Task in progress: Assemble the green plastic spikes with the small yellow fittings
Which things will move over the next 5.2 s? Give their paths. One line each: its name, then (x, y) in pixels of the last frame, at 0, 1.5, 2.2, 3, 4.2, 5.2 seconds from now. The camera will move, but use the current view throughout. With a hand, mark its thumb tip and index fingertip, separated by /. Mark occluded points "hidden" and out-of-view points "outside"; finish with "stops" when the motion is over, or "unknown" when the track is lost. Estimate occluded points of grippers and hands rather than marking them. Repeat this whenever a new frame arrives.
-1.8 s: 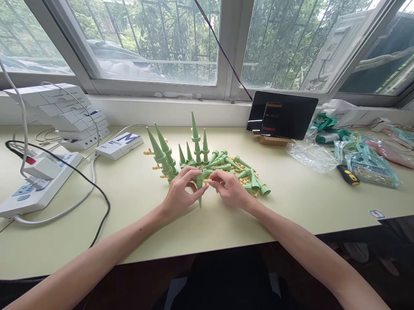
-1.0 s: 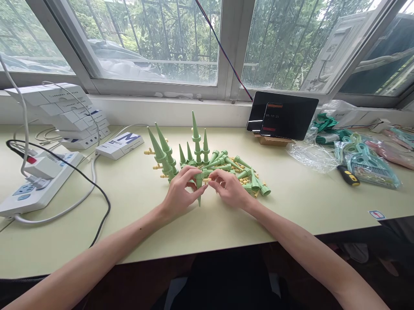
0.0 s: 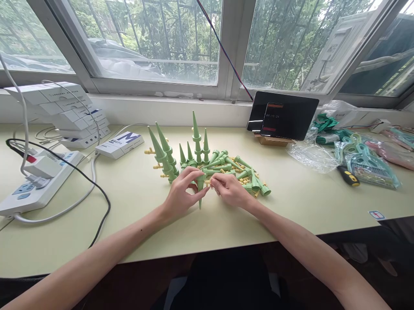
green plastic spike: (201, 189) (201, 192) (203, 193) (213, 194) (203, 177) (206, 189)
left hand: (207, 187)/(208, 177) (205, 183)/(208, 173) (205, 180)/(206, 176) (204, 181)/(207, 178) (204, 185)/(202, 189) (204, 185)/(207, 188)
right hand: (211, 180)/(214, 190) (210, 177)/(218, 191) (210, 179)/(211, 184) (212, 181)/(212, 185) (212, 173)/(212, 176) (209, 182)/(211, 188)

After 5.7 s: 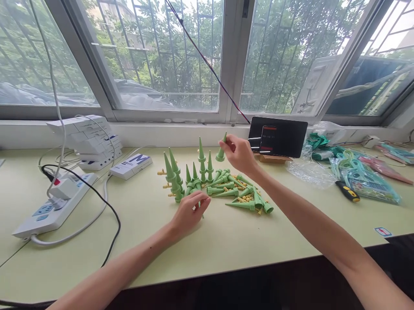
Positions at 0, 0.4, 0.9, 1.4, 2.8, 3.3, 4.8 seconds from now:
green plastic spike: (222, 150) (213, 142) (209, 149) stops
green plastic spike: (228, 194) (228, 194) (228, 194) (228, 194) (228, 194) (215, 191) (213, 198)
right hand: (218, 142)/(224, 149) (211, 134)/(215, 141) (206, 143)/(214, 148) (207, 146)/(214, 151) (224, 189)/(219, 188) (215, 199)/(209, 188) (213, 204)/(206, 196)

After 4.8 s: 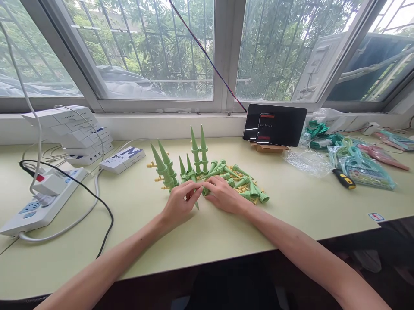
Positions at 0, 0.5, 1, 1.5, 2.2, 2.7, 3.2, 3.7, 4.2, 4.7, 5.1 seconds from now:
green plastic spike: (206, 190) (205, 192) (203, 191) (206, 185) (202, 188) (199, 187) (199, 190) (197, 197) stops
left hand: (201, 189)/(203, 192) (202, 189)/(202, 192) (199, 188)/(201, 190) (204, 195)/(205, 183) (203, 194)/(203, 184) (202, 193)/(201, 183) (196, 187)/(197, 178) (197, 185)/(199, 179) (199, 186)/(201, 181) stops
right hand: (207, 196)/(200, 188) (206, 196)/(200, 193) (206, 194)/(199, 191) (207, 189)/(205, 183) (204, 194)/(204, 185) (203, 195)/(202, 184) (215, 182)/(210, 176) (213, 184)/(209, 181) (210, 186)/(206, 187) stops

